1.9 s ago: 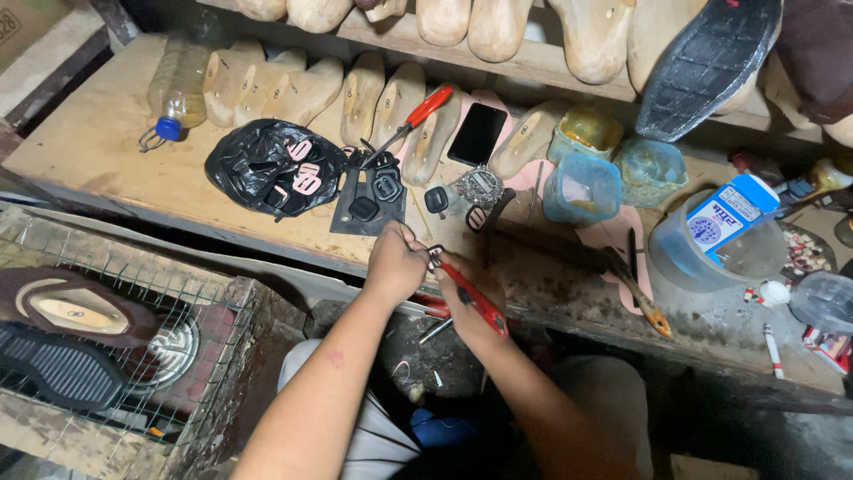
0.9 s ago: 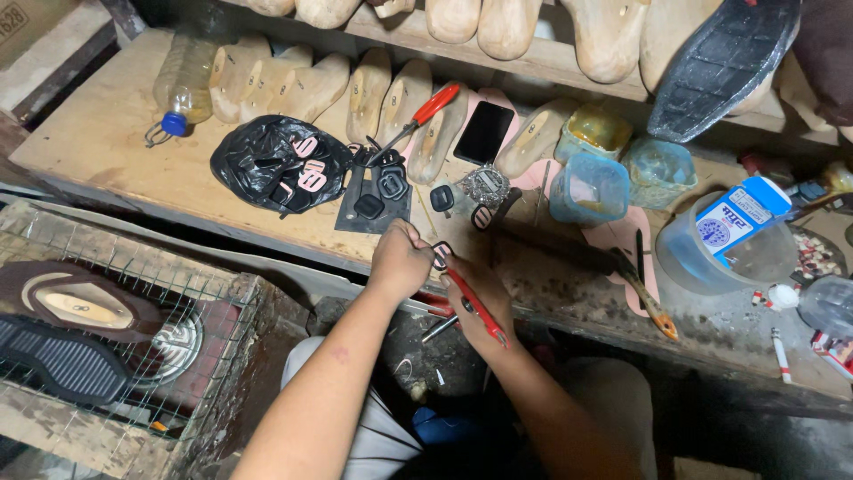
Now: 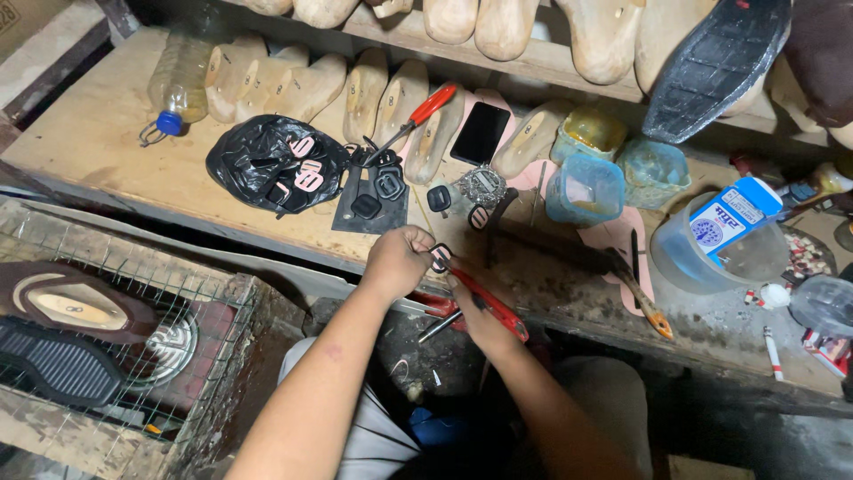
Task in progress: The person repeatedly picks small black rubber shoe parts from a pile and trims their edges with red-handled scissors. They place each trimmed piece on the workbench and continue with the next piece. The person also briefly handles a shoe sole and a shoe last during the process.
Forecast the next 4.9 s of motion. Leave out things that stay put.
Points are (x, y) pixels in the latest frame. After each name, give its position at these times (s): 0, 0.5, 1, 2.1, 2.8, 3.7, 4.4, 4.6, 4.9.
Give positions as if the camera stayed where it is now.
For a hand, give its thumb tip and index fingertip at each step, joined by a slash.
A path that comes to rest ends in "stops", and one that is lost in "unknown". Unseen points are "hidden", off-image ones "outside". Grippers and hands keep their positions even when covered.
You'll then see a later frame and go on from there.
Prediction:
red-handled pliers: (485, 297) (479, 297) (506, 283) (494, 267) (482, 269) (477, 282) (473, 280) (467, 289) (461, 292)
black and pink buckle: (440, 257) (438, 256) (437, 210) stops
black and pink buckle: (367, 205) (367, 205) (367, 205) (430, 257) stops
left hand: (432, 255)/(434, 249) (432, 254)/(432, 242) (420, 213)/(419, 208) (427, 249)/(427, 249) (426, 248)/(429, 252) (421, 247)/(422, 250) stops
right hand: (454, 282)/(453, 265) (451, 286)/(449, 268) (484, 276)/(483, 290) (461, 257)/(459, 244) (453, 259)/(453, 245) (451, 274)/(450, 260) (444, 269)/(444, 250) (437, 271)/(438, 250) (436, 273)/(436, 253)

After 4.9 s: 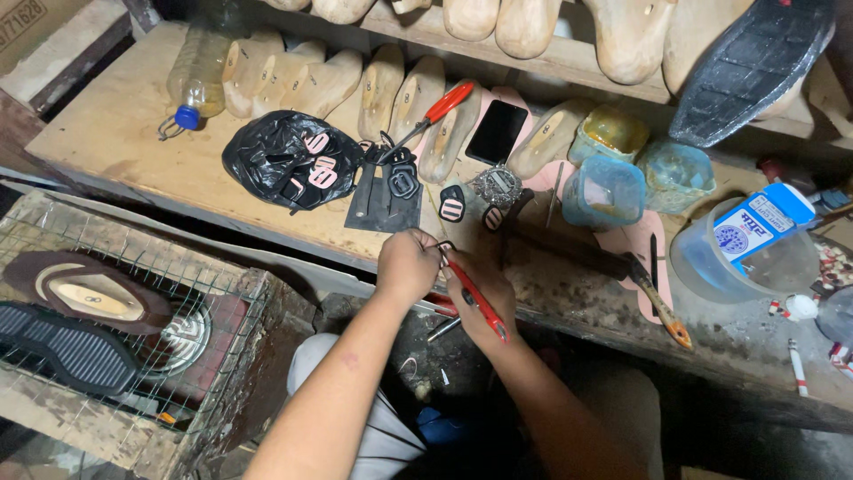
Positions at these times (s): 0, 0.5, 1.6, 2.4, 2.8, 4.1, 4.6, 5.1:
red-handled pliers: (475, 293) (483, 291) (479, 302) (524, 283) (518, 285) (492, 277) (485, 277) (484, 271)
black and pink buckle: (445, 253) (443, 257) (446, 255) (454, 218) stops
left hand: (433, 249)/(435, 254) (433, 249)/(437, 258) (434, 255)/(434, 254) (430, 214)/(429, 204) (319, 179)/(319, 165) (439, 275)/(433, 262) (432, 276)/(432, 264) (431, 276)/(432, 266)
right hand: (449, 274)/(450, 253) (456, 275)/(455, 256) (453, 285)/(455, 263) (497, 264)/(492, 255) (490, 267)/(489, 256) (461, 266)/(462, 250) (454, 265)/(455, 253) (455, 269)/(454, 260)

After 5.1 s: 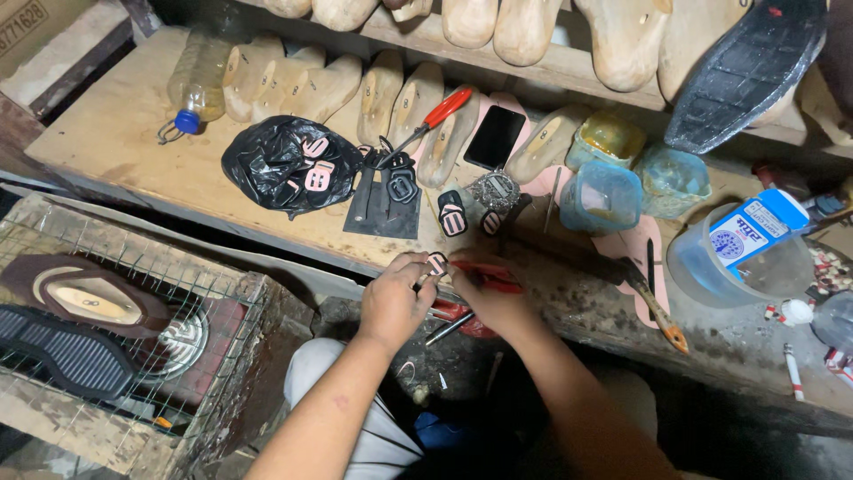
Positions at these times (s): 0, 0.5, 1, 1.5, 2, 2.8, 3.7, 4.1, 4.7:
red-handled pliers: (482, 275) (480, 278) (471, 293) (462, 285) (494, 281) (513, 284) (519, 281) (505, 284) (494, 283)
black and pink buckle: (437, 264) (432, 264) (430, 263) (430, 263) (434, 263) (433, 235) stops
left hand: (430, 280)/(431, 269) (433, 278)/(429, 269) (430, 280)/(427, 271) (429, 281)/(426, 272) (430, 278)/(426, 273) (295, 191)/(281, 179) (438, 261)/(442, 253) (441, 284)/(443, 272) (442, 284)/(442, 273)
right hand: (454, 273)/(453, 264) (446, 273)/(445, 262) (444, 279)/(438, 259) (440, 283)/(437, 260) (460, 277)/(460, 264) (484, 266)/(481, 258) (493, 261)/(475, 260) (472, 270)/(463, 273) (463, 272)/(461, 259)

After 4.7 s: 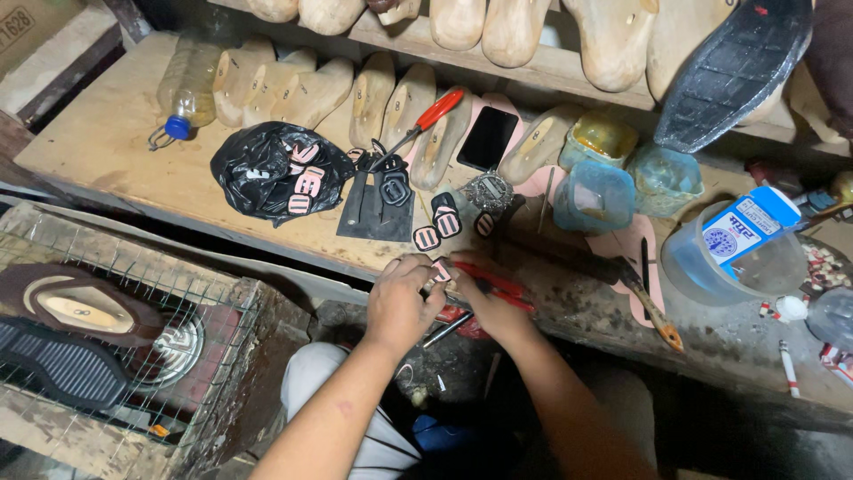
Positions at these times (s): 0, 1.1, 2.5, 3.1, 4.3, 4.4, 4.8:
red-handled pliers: (489, 284) (482, 292) (489, 305) (520, 296) (499, 283) (491, 283) (487, 284)
black and pink buckle: (441, 271) (437, 270) (445, 270) (419, 221) stops
black and pink buckle: (300, 203) (300, 203) (300, 203) (300, 203) (437, 275) stops
left hand: (437, 286)/(436, 276) (431, 289)/(434, 281) (431, 272)/(426, 268) (410, 211)/(398, 199) (438, 287)/(434, 271) (435, 290)/(434, 273) (430, 290)/(431, 278)
right hand: (458, 274)/(456, 261) (452, 281)/(449, 269) (464, 300)/(456, 281) (493, 280)/(485, 291) (466, 273)/(469, 258) (459, 273)/(461, 258) (454, 275)/(455, 261)

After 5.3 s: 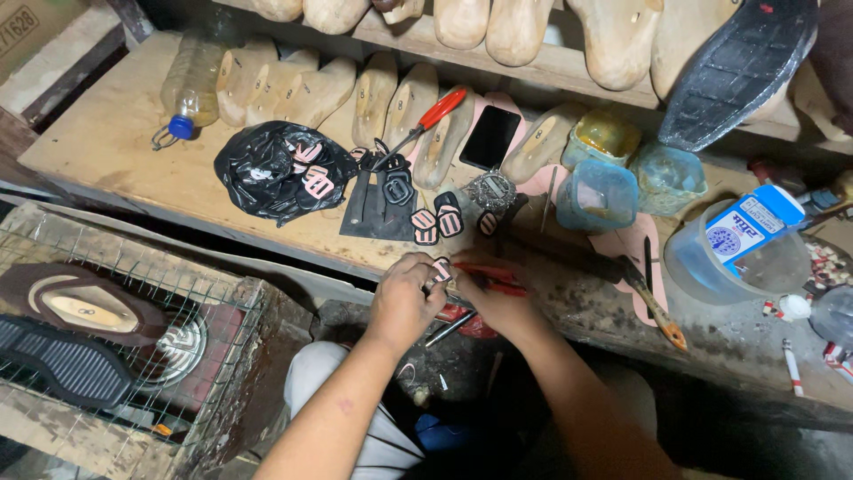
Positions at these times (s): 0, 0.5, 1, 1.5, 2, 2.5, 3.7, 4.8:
red-handled pliers: (486, 277) (492, 286) (497, 298) (510, 297) (495, 292) (490, 292) (502, 284) (514, 297)
left hand: (436, 285)/(434, 280) (443, 288)/(443, 265) (441, 283)/(445, 267) (440, 271)/(445, 263) (445, 283)/(432, 269) (447, 283)/(436, 272) (440, 260)/(424, 248) (442, 264)/(435, 258)
right hand: (460, 277)/(459, 266) (462, 280)/(460, 270) (466, 286)/(465, 273) (481, 285)/(479, 267) (464, 280)/(463, 262) (457, 283)/(456, 264) (469, 276)/(469, 264) (483, 284)/(482, 265)

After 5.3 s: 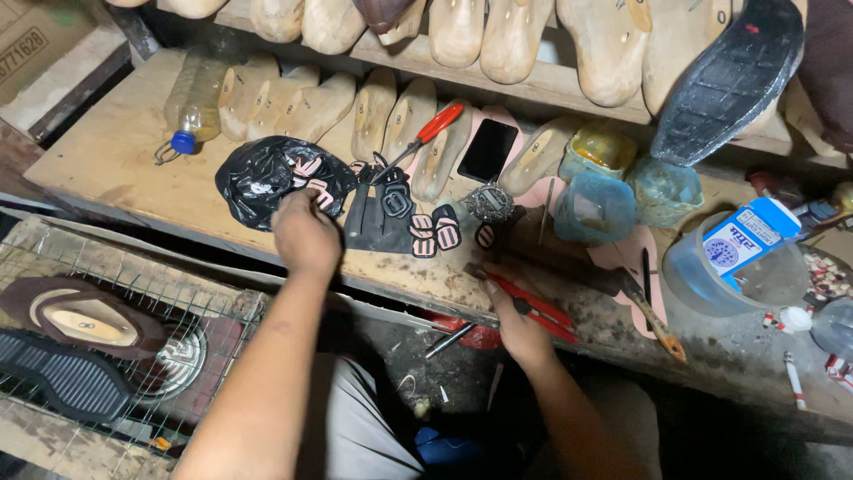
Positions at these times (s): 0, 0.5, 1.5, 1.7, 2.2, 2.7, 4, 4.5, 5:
red-handled pliers: (522, 303) (526, 301) (497, 298) (494, 299) (495, 298) (494, 299) (490, 307) (507, 306) (495, 309)
left hand: (316, 204)/(317, 186) (305, 205)/(303, 197) (444, 297)/(443, 290) (442, 296)/(443, 291) (444, 297)/(443, 290) (444, 297)/(442, 290) (447, 292)/(444, 288) (446, 292)/(445, 278) (447, 291)/(436, 269)
right hand: (491, 284)/(489, 268) (494, 283)/(494, 273) (468, 286)/(471, 272) (464, 286)/(467, 271) (466, 285)/(466, 270) (465, 287)/(466, 272) (461, 292)/(458, 279) (477, 292)/(479, 279) (462, 293)/(463, 277)

